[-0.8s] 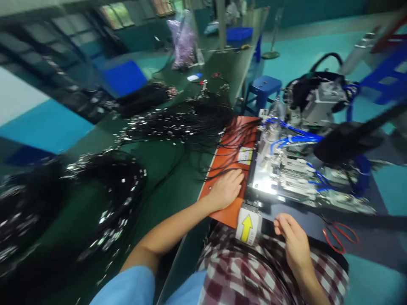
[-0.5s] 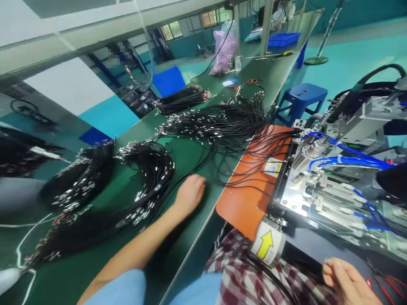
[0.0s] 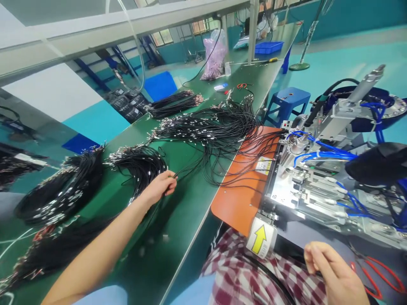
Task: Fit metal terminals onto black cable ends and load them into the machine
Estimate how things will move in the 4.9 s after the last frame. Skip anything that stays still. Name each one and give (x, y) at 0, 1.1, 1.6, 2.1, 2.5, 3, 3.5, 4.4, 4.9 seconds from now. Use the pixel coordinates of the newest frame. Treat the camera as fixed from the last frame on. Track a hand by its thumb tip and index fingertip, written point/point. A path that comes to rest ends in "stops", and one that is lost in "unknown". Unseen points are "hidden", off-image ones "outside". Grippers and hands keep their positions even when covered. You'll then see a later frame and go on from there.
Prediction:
black cable: (177, 176) (194, 207) (209, 209) (225, 241) (254, 231) (278, 226) (281, 228) (277, 226) (280, 229)
left hand: (177, 181)/(178, 179) (207, 237)/(197, 240) (238, 233)/(240, 229) (217, 241)/(219, 246) (230, 229)/(240, 228) (275, 236)/(279, 231) (273, 229)/(276, 236) (270, 226)/(271, 228) (273, 231)/(274, 236)
right hand: (308, 246)/(306, 258) (243, 205)/(240, 203) (261, 237)/(260, 225) (287, 251)/(282, 250) (313, 250)/(282, 231) (285, 233)/(283, 228) (292, 228)/(286, 231) (281, 249)/(277, 231) (282, 231)/(281, 240)

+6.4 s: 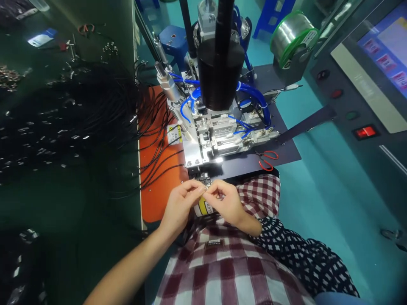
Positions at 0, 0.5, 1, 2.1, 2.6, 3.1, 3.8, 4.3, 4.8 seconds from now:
left hand: (205, 187)/(204, 192) (204, 188)/(202, 191) (205, 190)/(205, 192) (207, 192)/(207, 192) (206, 192)/(206, 193) (206, 191)/(206, 192) (208, 193)/(208, 192) (208, 199)/(211, 198) (203, 190)/(203, 193)
right hand: (205, 192)/(211, 200) (206, 192)/(208, 193) (209, 186)/(210, 188) (213, 188)/(210, 190) (214, 184)/(211, 188) (216, 190)/(210, 190) (214, 193)/(211, 193) (214, 193)/(214, 196) (209, 190)/(207, 189)

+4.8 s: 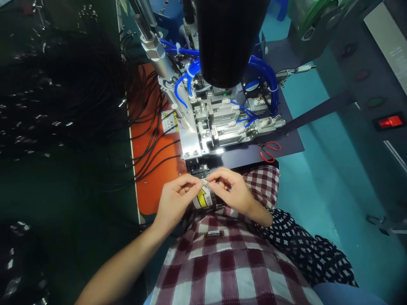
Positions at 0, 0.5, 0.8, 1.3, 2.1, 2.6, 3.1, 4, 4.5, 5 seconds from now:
black cable: (203, 182) (203, 181) (205, 185) (199, 172) (203, 168) stops
left hand: (202, 184)/(202, 187) (202, 185)/(203, 187) (205, 187)/(205, 189) (195, 175)/(199, 174) (196, 180)/(203, 168) (195, 179)/(202, 167) (198, 180)/(202, 167) (195, 177)/(202, 168) stops
right hand: (209, 183)/(206, 182) (205, 182)/(208, 188) (205, 184)/(210, 189) (209, 168)/(212, 171) stops

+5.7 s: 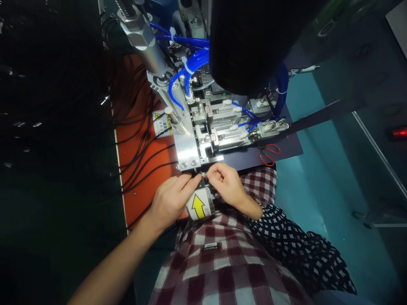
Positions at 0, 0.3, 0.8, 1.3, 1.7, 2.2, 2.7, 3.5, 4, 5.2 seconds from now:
black cable: (202, 175) (202, 175) (202, 175) (202, 175) (202, 175) (205, 189) (202, 194) stops
left hand: (192, 186)/(200, 176) (192, 187)/(200, 176) (190, 186)/(200, 176) (191, 185)/(200, 176) (191, 185)/(200, 177) (204, 191)/(205, 193) (202, 192)/(200, 195) stops
right hand: (208, 174)/(209, 177) (210, 174)/(210, 179) (210, 174)/(208, 178) (208, 175)/(209, 178) (207, 173)/(209, 177) (208, 189)/(209, 194) (201, 197)/(205, 203) (204, 192)/(207, 195) stops

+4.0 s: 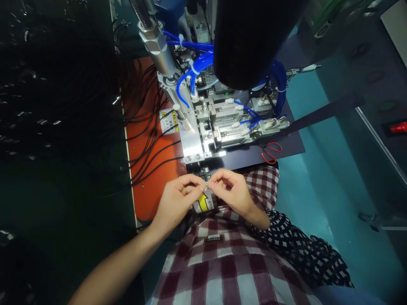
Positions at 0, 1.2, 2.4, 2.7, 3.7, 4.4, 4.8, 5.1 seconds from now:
right hand: (208, 184)/(211, 187) (209, 183)/(210, 187) (212, 187)/(216, 193) (211, 187)/(213, 192) stops

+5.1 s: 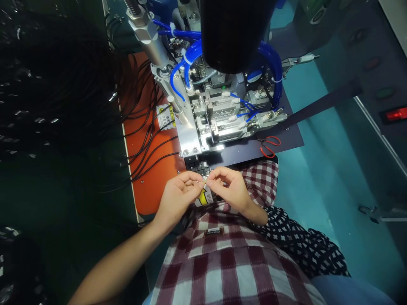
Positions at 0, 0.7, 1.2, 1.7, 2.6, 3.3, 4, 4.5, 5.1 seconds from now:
black cable: (205, 180) (205, 181) (206, 181) (208, 185) (204, 165) stops
left hand: (206, 181)/(203, 184) (205, 180)/(203, 182) (205, 182)/(203, 184) (208, 187)/(207, 191) (188, 173)/(201, 165) (190, 173)/(202, 165) (190, 172)/(199, 166) stops
right hand: (205, 182)/(209, 183) (206, 181)/(210, 183) (208, 179)/(211, 184) (210, 183)/(215, 188) (207, 162)/(210, 166) (207, 162)/(210, 166) (210, 160)/(208, 160) (211, 161)/(210, 165) (211, 161)/(211, 165)

